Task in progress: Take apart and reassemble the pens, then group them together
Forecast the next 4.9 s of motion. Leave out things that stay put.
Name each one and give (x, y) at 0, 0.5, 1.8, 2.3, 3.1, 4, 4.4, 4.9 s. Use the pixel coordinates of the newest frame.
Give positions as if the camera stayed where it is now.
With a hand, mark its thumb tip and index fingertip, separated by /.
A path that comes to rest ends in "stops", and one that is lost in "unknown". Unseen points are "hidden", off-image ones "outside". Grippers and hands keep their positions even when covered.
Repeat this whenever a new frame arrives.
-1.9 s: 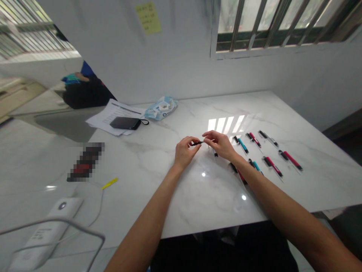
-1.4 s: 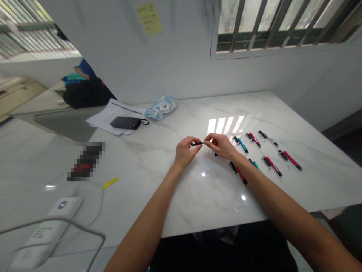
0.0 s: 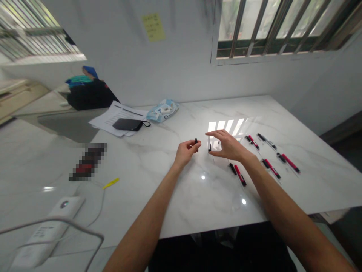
white pen (barrel with black end): (209, 144) (199, 148) (200, 146) (201, 145) (199, 143) (184, 141) (190, 148) (191, 148)
black pen grip section: (196, 141) (194, 140) (199, 143) (200, 143) (197, 140) (185, 137) (190, 142) (191, 142)
thin pen refill: hidden hidden (212, 155) (212, 155) (212, 155) (203, 142) (199, 130) (195, 133)
left hand: (203, 143)/(201, 142) (199, 140)/(199, 140) (204, 146)/(203, 144) (205, 147)/(204, 144) (202, 143)/(201, 142) (191, 139)/(191, 137) (196, 145)/(195, 140) (197, 145)/(196, 141)
right hand: (211, 153)/(204, 137) (209, 151)/(207, 148) (206, 142)/(206, 142) (206, 142)/(205, 140) (210, 144)/(209, 146) (207, 136)/(204, 132) (196, 128)/(196, 128) (195, 140)/(195, 135)

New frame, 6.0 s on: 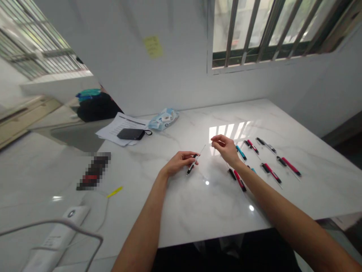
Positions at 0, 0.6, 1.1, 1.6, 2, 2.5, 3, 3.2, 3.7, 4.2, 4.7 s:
white pen (barrel with black end): (192, 166) (179, 153) (162, 149) (164, 147) (186, 166) (187, 167) (188, 167) (191, 167) (199, 170) (184, 149) (186, 152)
black pen grip section: (195, 156) (177, 143) (157, 140) (160, 140) (189, 156) (192, 159) (192, 159) (193, 158) (200, 162) (214, 142) (211, 144)
thin pen refill: (201, 151) (179, 139) (157, 135) (160, 134) (196, 152) (201, 154) (201, 156) (199, 156) (207, 160) (196, 144) (199, 148)
left hand: (197, 160)/(200, 156) (178, 147)/(180, 142) (158, 141)/(158, 137) (164, 142)/(164, 138) (191, 159)/(194, 156) (194, 163)/(197, 161) (194, 163)/(198, 161) (196, 162)/(200, 158) (202, 170)/(202, 160) (191, 150)/(189, 147) (193, 152)/(192, 149)
right hand: (212, 143)/(212, 141) (213, 147)/(209, 148) (200, 158)/(195, 159) (181, 160)/(177, 164) (213, 145)/(210, 144) (208, 148)/(208, 146) (206, 153)/(206, 149) (204, 159)/(201, 151) (202, 162)/(200, 160) (213, 143)/(210, 138) (211, 146)/(209, 141)

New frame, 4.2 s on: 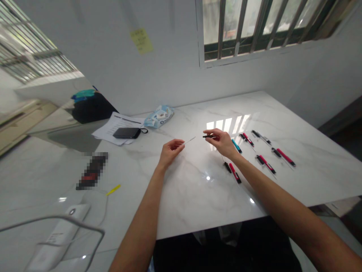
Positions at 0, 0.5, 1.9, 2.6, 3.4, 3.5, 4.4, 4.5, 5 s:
white pen (barrel with black end): (179, 146) (181, 149) (188, 152) (188, 152) (190, 154) (190, 154) (187, 158) (186, 157) (179, 140)
black pen grip section: (208, 137) (205, 139) (199, 148) (198, 149) (200, 151) (200, 150) (196, 157) (195, 157) (182, 146)
left hand: (186, 146)/(184, 143) (188, 148)/(187, 146) (194, 152)/(193, 149) (195, 152)/(193, 150) (195, 154)/(194, 152) (194, 154)/(194, 152) (184, 148)/(186, 146) (176, 145)/(178, 142) (167, 148)/(167, 144)
right hand: (206, 139)/(204, 134) (205, 141)/(203, 136) (202, 146)/(203, 149) (201, 149)/(203, 150) (199, 153)/(201, 152) (199, 153)/(200, 152) (196, 160)/(197, 159) (196, 160)/(196, 159) (183, 146)/(183, 139)

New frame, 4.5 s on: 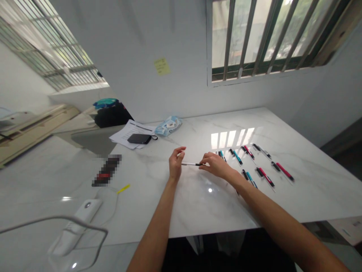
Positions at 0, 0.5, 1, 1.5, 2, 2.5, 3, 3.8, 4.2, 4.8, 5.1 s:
white pen (barrel with black end): (191, 164) (185, 148) (183, 149) (181, 146) (183, 144) (180, 144) stops
black pen grip section: (199, 165) (188, 153) (187, 154) (185, 154) (181, 150) stops
black pen grip section: hidden (220, 155) (220, 155) (220, 155) (220, 155) (220, 155) (216, 151) (204, 155) stops
left hand: (183, 152)/(185, 149) (175, 154)/(175, 151) (180, 156)/(181, 151) (185, 150)/(183, 148) (181, 152)/(181, 147) (179, 151)/(179, 147) (191, 150)/(189, 145) (206, 155)/(206, 153) stops
right hand: (200, 167)/(200, 166) (189, 154)/(189, 148) (202, 153)/(199, 150) (224, 150)/(219, 143) (222, 158)/(213, 145) (222, 159)/(214, 147) (218, 156)/(212, 143) (215, 150)/(216, 151) (212, 150)/(211, 151) (212, 152)/(213, 155) (213, 153)/(214, 154)

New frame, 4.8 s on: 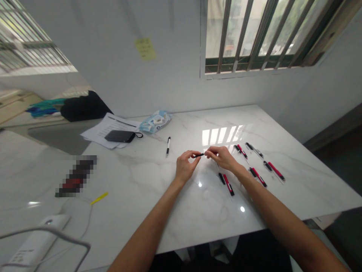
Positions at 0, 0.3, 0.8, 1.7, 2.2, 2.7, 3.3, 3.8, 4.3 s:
teal pen (barrel with black end): hidden hidden hidden (202, 160) (199, 159) (202, 157) (200, 159) (179, 155) (172, 157)
black pen grip section: (198, 156) (198, 156) (197, 152) (194, 154) (195, 152) (200, 157) (199, 157) (182, 146) (175, 146)
left hand: (200, 157)/(201, 155) (201, 157)/(201, 155) (198, 152)/(197, 150) (202, 156)/(198, 153) (200, 155)/(198, 152) (203, 160)/(203, 156) (204, 161)/(203, 156) (186, 149)/(183, 144) (180, 148)/(179, 145)
right hand: (206, 153)/(206, 156) (207, 154)/(207, 155) (205, 158)/(205, 159) (206, 169)/(198, 148) (212, 157)/(211, 157) (207, 155)/(204, 154) (206, 155)/(204, 155) (216, 161)/(218, 160) (204, 149)/(202, 147)

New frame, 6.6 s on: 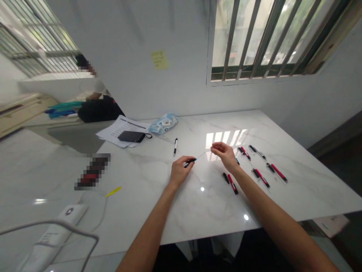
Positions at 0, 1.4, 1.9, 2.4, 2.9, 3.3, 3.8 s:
teal pen (barrel with black end): (189, 162) (197, 164) (187, 161) (188, 161) (192, 163) stops
black pen grip section: (191, 160) (200, 160) (211, 154) (210, 154) (205, 159) (203, 161) (201, 161)
left hand: (193, 162)/(196, 160) (201, 166)/(198, 153) (189, 161)/(191, 159) (190, 162)/(193, 160) (194, 164)/(196, 162) stops
right hand: (211, 150)/(213, 146) (202, 160)/(201, 157) (210, 155)/(206, 149) (209, 156)/(206, 151) (204, 161)/(202, 157) (203, 160)/(202, 158) (206, 159)/(206, 164)

